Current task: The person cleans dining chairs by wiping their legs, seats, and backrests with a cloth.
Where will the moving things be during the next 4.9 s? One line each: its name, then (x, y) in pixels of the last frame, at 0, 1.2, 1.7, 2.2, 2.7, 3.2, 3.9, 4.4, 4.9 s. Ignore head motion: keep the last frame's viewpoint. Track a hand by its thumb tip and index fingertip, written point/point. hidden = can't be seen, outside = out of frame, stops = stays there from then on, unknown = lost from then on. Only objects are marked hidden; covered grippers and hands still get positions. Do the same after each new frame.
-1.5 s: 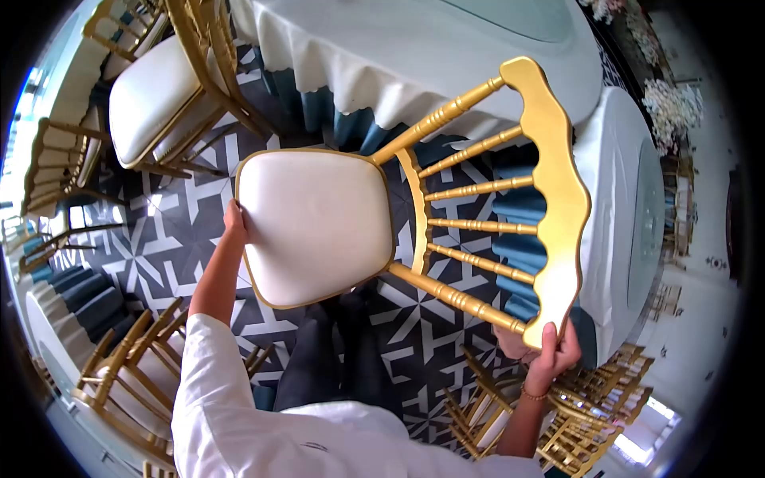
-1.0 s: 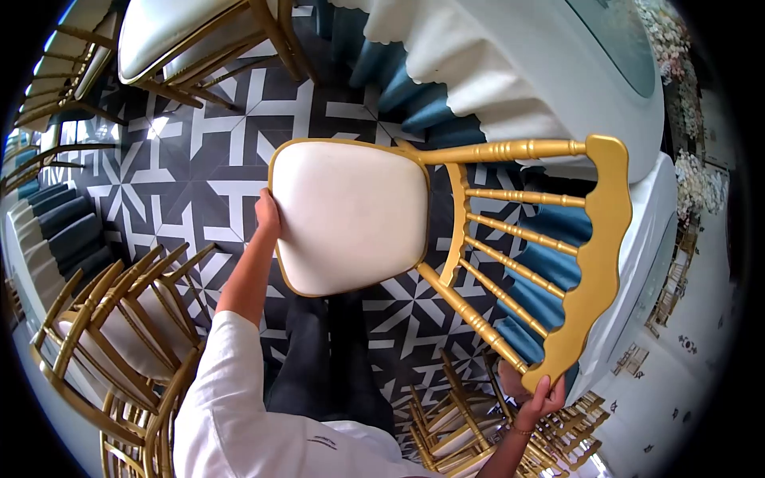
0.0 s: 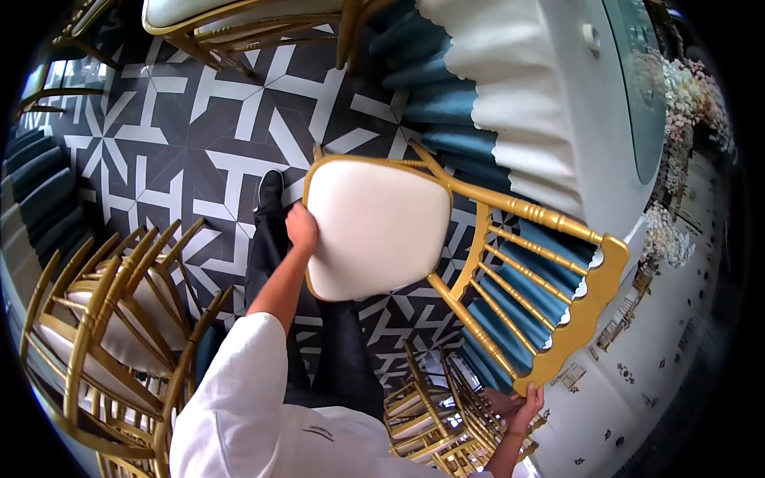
gold chair with white seat: (400, 233) (339, 213) (343, 225) (348, 219) (340, 220) (340, 222) (348, 221) (365, 234) (384, 239)
small brownish cloth: (500, 403) (304, 184) (313, 178) (314, 178) (313, 183) (316, 183) (316, 203) (351, 186) (430, 190)
left hand: (299, 201)/(304, 208) (298, 212)/(308, 217) (313, 225)/(320, 229) stops
right hand: (532, 380)/(531, 374) (300, 177)/(301, 182) (310, 174)/(313, 174) (313, 174)/(309, 175) (318, 178)/(313, 179) (319, 177)/(317, 180) (320, 203)/(317, 207) (348, 209)/(343, 208) (422, 197)/(420, 195)

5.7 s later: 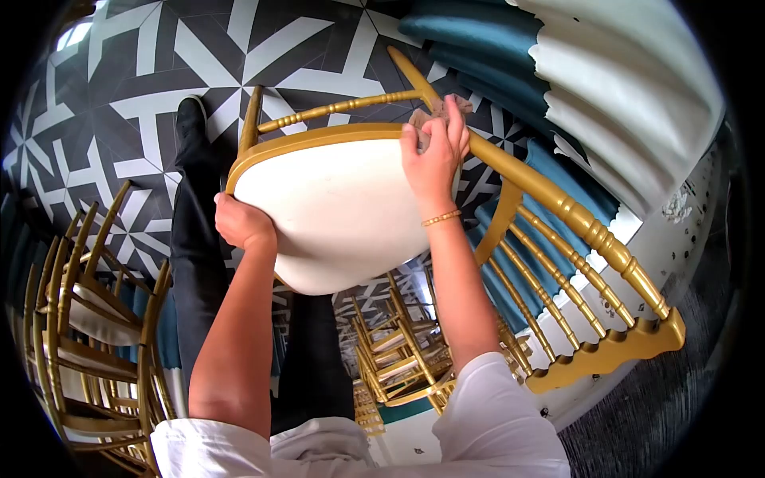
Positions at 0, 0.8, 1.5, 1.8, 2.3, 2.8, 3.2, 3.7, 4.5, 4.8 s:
gold chair with white seat: (365, 209) (390, 208) (374, 172) (373, 165) (380, 192) (389, 171) (383, 199) (384, 194) stops
small brownish cloth: (436, 119) hidden hidden hidden (427, 71) (401, 78) (382, 84) (399, 81) (412, 85) (408, 91)
left hand: (219, 191)/(235, 197) (316, 130)/(309, 121) (322, 147)/(316, 130) (320, 147)/(316, 128) (322, 138)/(314, 127) stops
right hand: (413, 126)/(423, 134) (457, 122)/(466, 102) (393, 57)/(394, 54) (390, 51)/(392, 50) (431, 98)/(421, 88) (388, 48)/(385, 47) (401, 86)/(395, 89) (415, 94)/(402, 83) (412, 93)/(412, 83) (409, 88)/(416, 86)

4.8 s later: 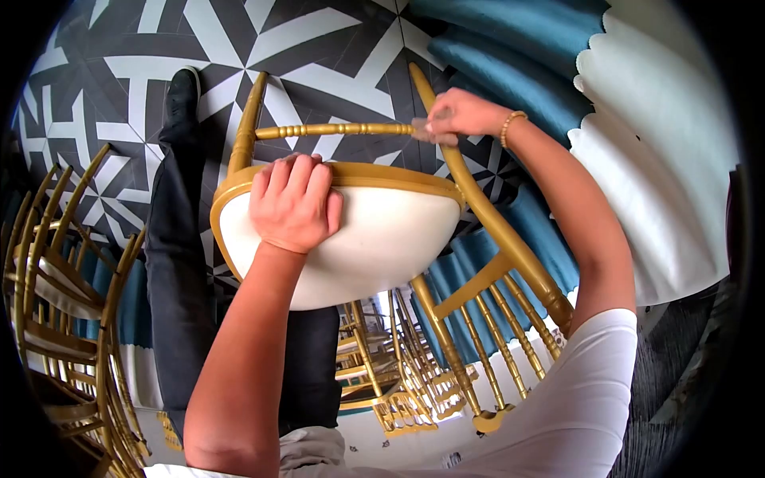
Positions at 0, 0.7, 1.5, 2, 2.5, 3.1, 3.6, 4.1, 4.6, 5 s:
gold chair with white seat: (377, 233) (371, 235) (367, 237) (363, 233) (386, 269) (417, 324) (391, 246) stops
small brownish cloth: (427, 129) (424, 112) (440, 96) (499, 240) (603, 459) (548, 433) (329, 393) (277, 392) (270, 406) hidden
left hand: (327, 181)/(320, 166) (323, 184)/(320, 161) (329, 188)/(320, 159) (331, 175)/(323, 166) (255, 210)/(251, 176) (120, 310)/(119, 299) (64, 268)/(68, 246) unknown
right hand: (429, 127)/(436, 125) (430, 114)/(423, 106) (429, 88)/(436, 98) (515, 240)/(511, 236) (596, 462)/(596, 466) (540, 435)/(546, 436) (334, 392)/(333, 387) (282, 392)/(277, 385) (241, 407)/(272, 393) unknown

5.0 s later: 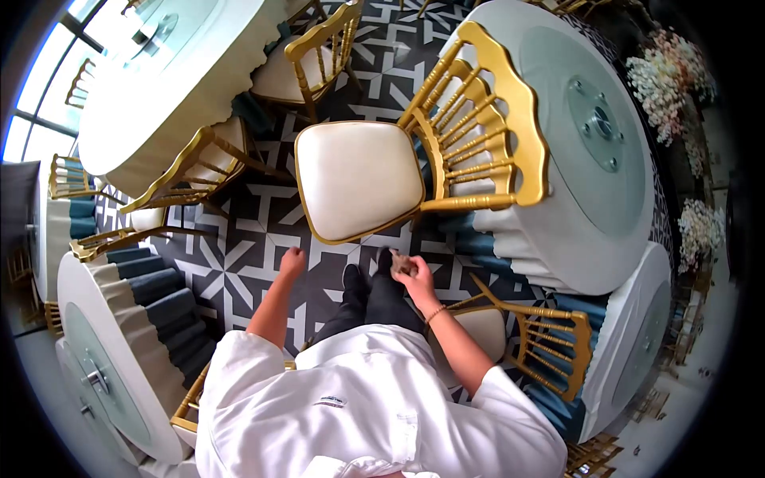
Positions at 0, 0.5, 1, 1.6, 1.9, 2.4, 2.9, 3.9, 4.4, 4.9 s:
small brownish cloth: (403, 263) (383, 132) (358, 118) (358, 121) (356, 128) (354, 129) (360, 121) (353, 121) (388, 131) (392, 160)
left hand: (301, 248)/(301, 249) (300, 181)/(300, 190) stops
right hand: (395, 270)/(402, 262) (384, 138)/(385, 124) (355, 123)/(353, 119) (356, 123)/(353, 120) (361, 128)/(357, 124) (358, 132)/(354, 125) (356, 123)/(357, 120) (349, 125)/(350, 122) (384, 136)/(383, 129) (393, 164)/(391, 157)

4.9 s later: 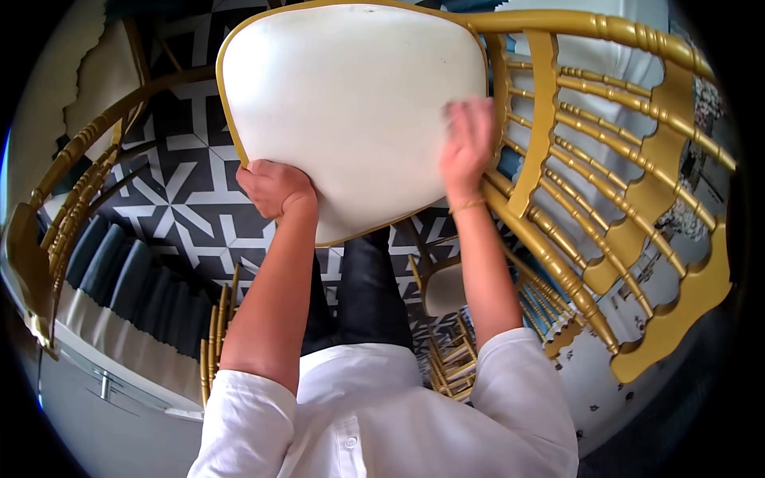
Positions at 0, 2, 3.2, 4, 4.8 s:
small brownish cloth: (453, 114) (409, 213) (453, 210) (455, 200) (336, 260)
right hand: (455, 123)/(453, 106) (398, 217)/(420, 208) (453, 204)/(460, 203) (460, 194)/(452, 200) (335, 250)/(337, 256)

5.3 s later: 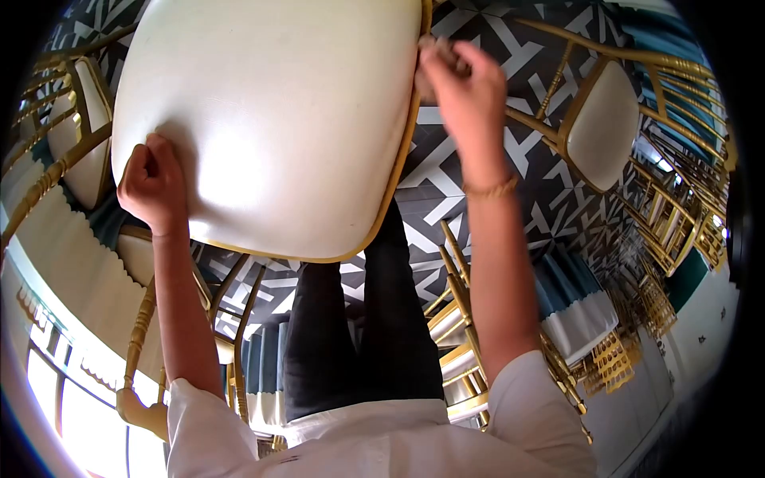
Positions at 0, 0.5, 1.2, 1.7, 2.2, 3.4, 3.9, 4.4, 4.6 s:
small brownish cloth: (438, 60) (443, 18) (445, 11) (359, 283) (271, 267) (249, 25) (135, 30) (449, 123) hidden
left hand: (149, 128)/(156, 165) (153, 133)/(159, 168) (153, 129)/(160, 160) (154, 127)/(159, 159) (132, 150)/(144, 184) (270, 276)/(274, 288) (249, 276)/(255, 287) (95, 211)/(70, 204) (152, 119)/(122, 102)
right hand: (427, 49)/(435, 60) (434, 11)/(439, 18) (432, 6)/(437, 13) (357, 285)/(365, 266) (287, 275)/(268, 267) (274, 62)/(245, 37) (129, 24)/(126, 14) (449, 91)/(435, 77) unknown

